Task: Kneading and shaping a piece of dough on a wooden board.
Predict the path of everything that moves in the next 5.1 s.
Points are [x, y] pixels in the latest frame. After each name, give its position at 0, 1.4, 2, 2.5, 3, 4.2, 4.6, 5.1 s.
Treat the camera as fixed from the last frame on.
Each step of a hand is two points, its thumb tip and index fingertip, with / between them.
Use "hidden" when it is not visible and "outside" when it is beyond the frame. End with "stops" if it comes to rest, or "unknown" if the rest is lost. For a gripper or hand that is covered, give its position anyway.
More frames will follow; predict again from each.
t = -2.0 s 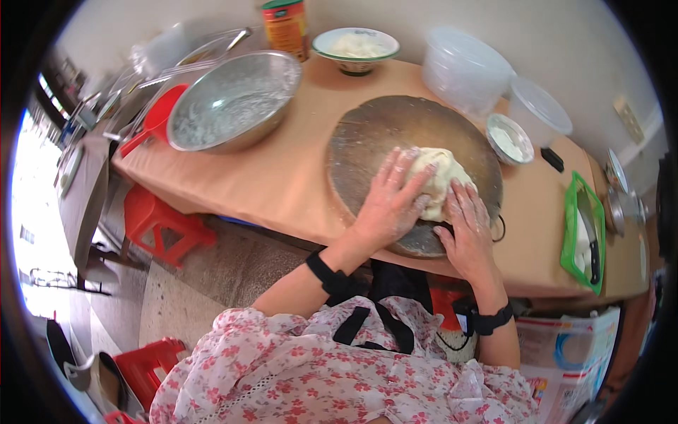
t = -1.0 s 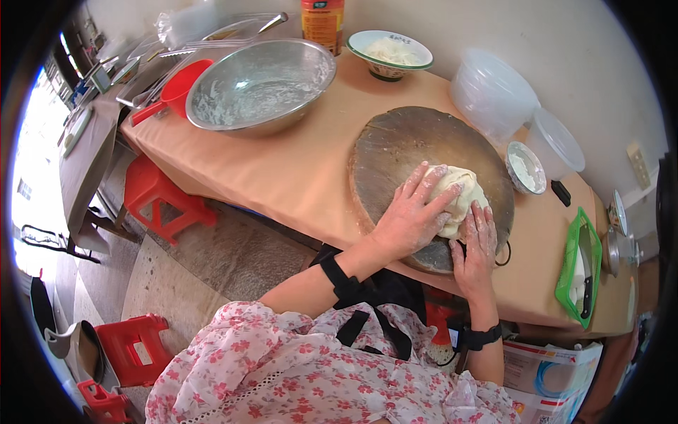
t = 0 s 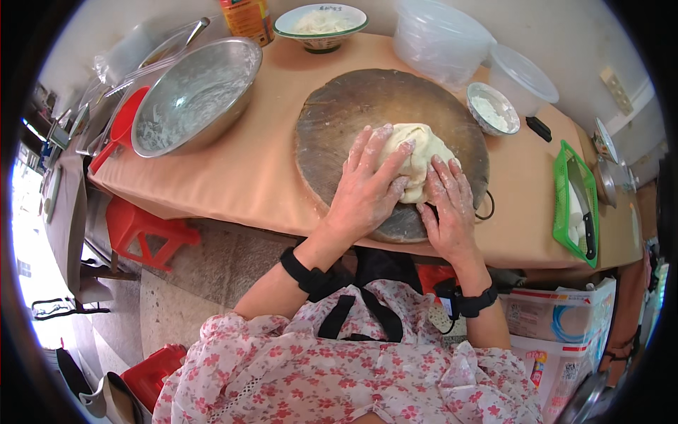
pale lump of dough: [414, 160] [412, 160] [411, 158] [413, 159] [413, 157] [456, 129] [441, 124] [450, 138]

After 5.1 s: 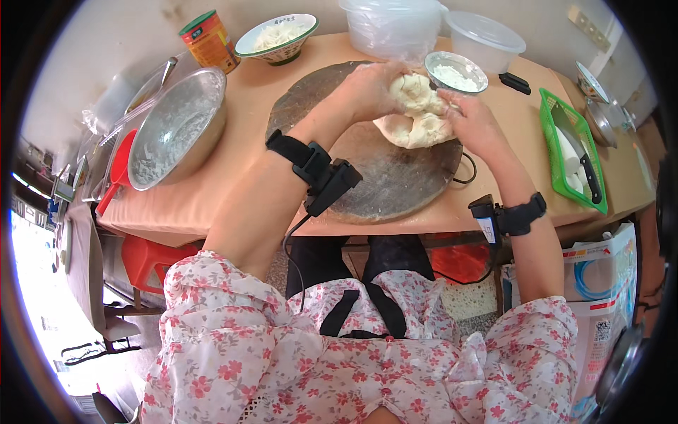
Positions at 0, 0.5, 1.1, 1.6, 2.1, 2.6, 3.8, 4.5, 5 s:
pale lump of dough: [415, 111] [413, 133] [340, 111] [359, 141] [361, 147] [365, 137] [357, 136] [350, 145] [360, 144]
left hand: [406, 115]/[407, 73] [396, 138]/[402, 95] [305, 113]/[325, 71] [341, 153]/[342, 111] [342, 145]/[345, 114] [336, 112]/[338, 95] [331, 137]/[339, 102] [331, 157]/[335, 131] [336, 137]/[337, 107]
right hand: [445, 109]/[440, 89] [437, 137]/[436, 110] [373, 131]/[376, 87] [382, 112]/[375, 88] [363, 137]/[365, 121] [369, 108]/[370, 101] [362, 116]/[360, 96] [365, 146]/[363, 136] [363, 128]/[360, 113]

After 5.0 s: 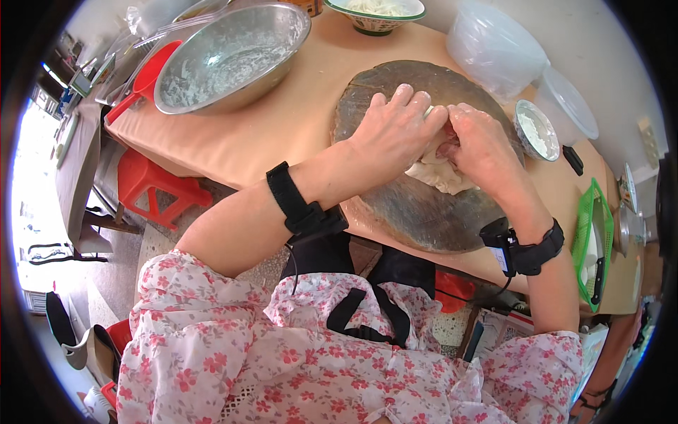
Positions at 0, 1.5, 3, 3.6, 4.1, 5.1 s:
pale lump of dough: [436, 161] [427, 144] [430, 124] [432, 138] [423, 135] hidden
left hand: [414, 141]/[431, 114] [402, 159]/[419, 132] [434, 89]/[437, 75] [406, 166]/[430, 137] [395, 177]/[426, 151] unknown
right hand: [445, 146]/[450, 130] [455, 164]/[456, 139] [450, 104]/[457, 99] [457, 157]/[455, 135] [455, 166]/[445, 149] [521, 140]/[515, 131]

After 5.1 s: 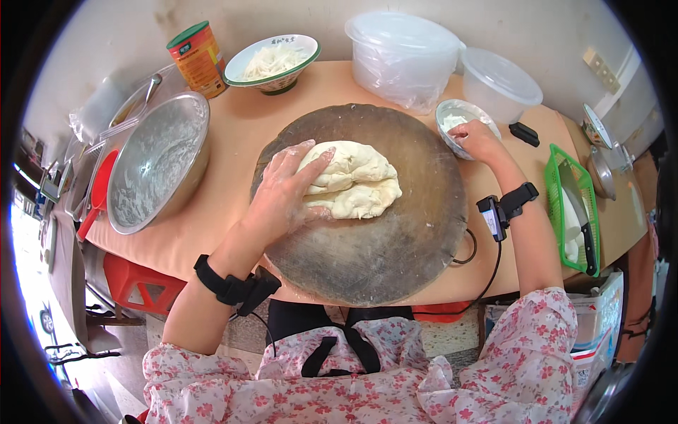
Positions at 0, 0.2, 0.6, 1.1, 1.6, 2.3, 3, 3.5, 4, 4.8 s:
pale lump of dough: hidden hidden [353, 176] [348, 176] [348, 172] [356, 168] [353, 172] [355, 174] [338, 210] [354, 170]
right hand: [459, 140]/[450, 133] [459, 143]/[453, 139] [468, 126]/[468, 125] [348, 168]/[345, 165] [360, 173]/[355, 168] [394, 197]/[371, 180] [383, 207]/[371, 196] [368, 155]/[362, 139] [378, 235]/[373, 219] [369, 149]/[364, 140]

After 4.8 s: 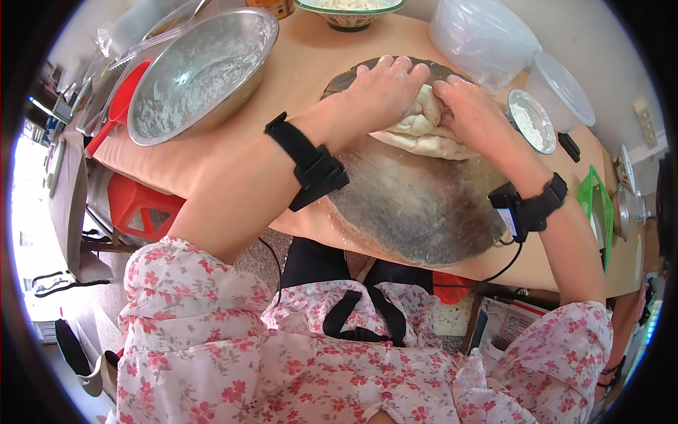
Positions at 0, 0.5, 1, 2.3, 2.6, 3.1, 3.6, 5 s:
pale lump of dough: [423, 125] [419, 122] [426, 174] [422, 175] [431, 165] [426, 175] [409, 178] [414, 153]
left hand: [410, 107]/[415, 79] [413, 114]/[403, 81] [412, 164]/[415, 126] [421, 174]/[437, 151] [431, 137]/[440, 114] [419, 158]/[425, 144] [394, 220]/[405, 215] [396, 189]/[412, 151]
right hand: [444, 109]/[441, 99] [442, 122]/[453, 103] [452, 165]/[460, 142] [439, 167]/[440, 144] [444, 143]/[449, 120] [441, 160]/[451, 130] [442, 204]/[452, 197] [453, 186]/[461, 154]

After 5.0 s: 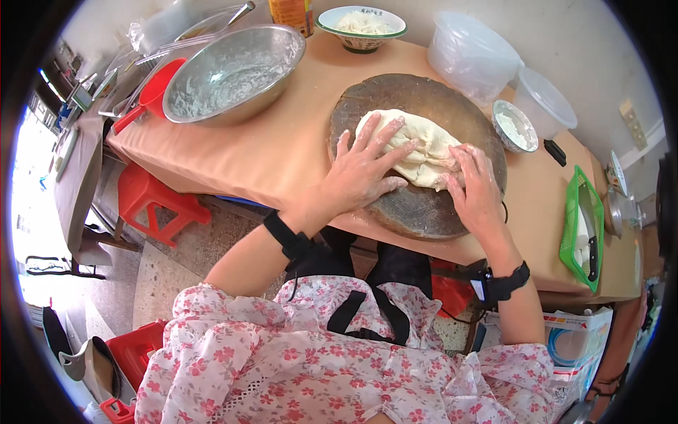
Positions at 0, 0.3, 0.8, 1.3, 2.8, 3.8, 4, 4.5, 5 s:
right hand: [448, 177]/[454, 148] [444, 186]/[451, 153] [444, 187]/[452, 156] stops

